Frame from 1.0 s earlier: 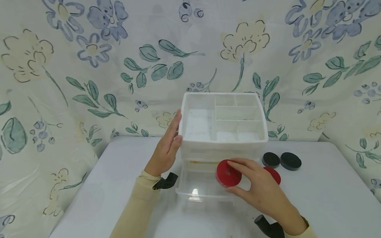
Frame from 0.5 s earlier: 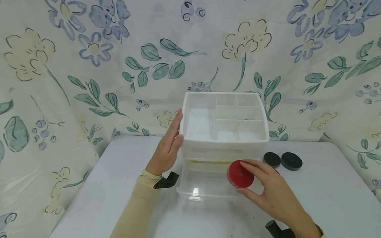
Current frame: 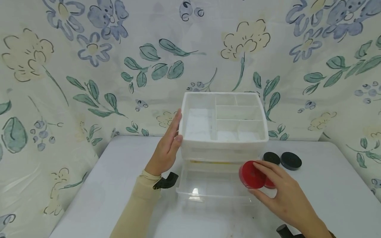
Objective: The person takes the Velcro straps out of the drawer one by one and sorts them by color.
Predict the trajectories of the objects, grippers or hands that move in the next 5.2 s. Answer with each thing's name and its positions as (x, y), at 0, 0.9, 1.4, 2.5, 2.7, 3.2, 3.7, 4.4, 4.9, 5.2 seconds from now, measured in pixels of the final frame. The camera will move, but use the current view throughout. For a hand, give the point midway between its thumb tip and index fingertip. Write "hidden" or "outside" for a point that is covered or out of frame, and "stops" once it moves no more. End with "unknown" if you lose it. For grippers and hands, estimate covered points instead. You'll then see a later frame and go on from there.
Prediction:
red Velcro strap roll: (252, 175) (272, 171) (278, 169) (287, 171) (288, 173) (290, 175) (291, 176) (293, 178) stops
right hand: (240, 177) (260, 173) (266, 171) (274, 172) (275, 173) (278, 175) unknown

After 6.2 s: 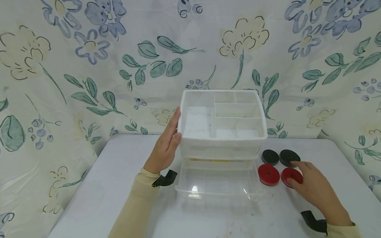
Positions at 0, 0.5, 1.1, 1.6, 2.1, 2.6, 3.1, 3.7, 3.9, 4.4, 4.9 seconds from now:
right hand: (278, 172) (274, 169) (269, 171) (258, 180) (246, 190) (237, 197) (229, 200) (230, 200) (230, 199) (229, 194) (223, 188)

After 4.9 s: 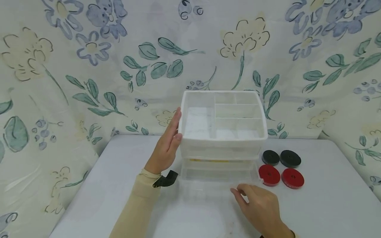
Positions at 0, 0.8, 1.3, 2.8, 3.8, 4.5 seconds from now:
clear plastic drawer: (220, 172) (221, 167) (221, 166) stops
right hand: (224, 189) (223, 179) (223, 174) (220, 171) (210, 182) (207, 178)

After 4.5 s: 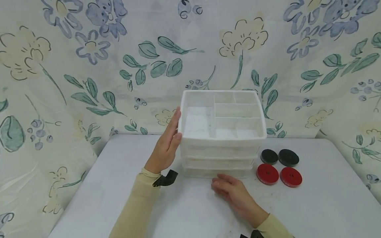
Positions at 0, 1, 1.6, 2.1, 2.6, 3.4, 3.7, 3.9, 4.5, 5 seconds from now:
clear plastic drawer: (218, 173) (218, 173) (218, 177) (218, 180) (218, 183) (217, 187) stops
right hand: (206, 177) (206, 174) (210, 182) (209, 187) (209, 193) (209, 202) (209, 205) (207, 206) (199, 206) (201, 195)

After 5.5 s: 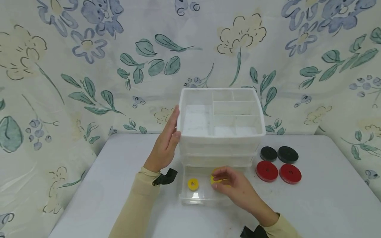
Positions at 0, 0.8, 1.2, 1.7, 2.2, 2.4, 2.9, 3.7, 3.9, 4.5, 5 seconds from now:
large yellow Velcro strap roll: (220, 179) (220, 179) (220, 179) (223, 178) (224, 178) (223, 178) (223, 177) (221, 180) (223, 181) (227, 180) (234, 181)
right hand: (202, 178) (206, 177) (207, 179) (207, 180) (207, 179) (208, 179) (207, 177) (205, 182) (206, 184) (209, 183) (216, 185)

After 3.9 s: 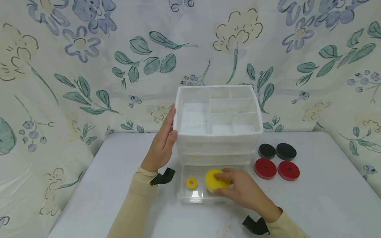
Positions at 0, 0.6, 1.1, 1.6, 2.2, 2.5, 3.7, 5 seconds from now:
large yellow Velcro strap roll: (217, 180) (221, 180) (229, 181) (238, 183) (250, 183) (257, 182) (273, 183) (270, 190)
right hand: (204, 183) (207, 182) (214, 183) (225, 185) (237, 186) (243, 185) (260, 185) (257, 194)

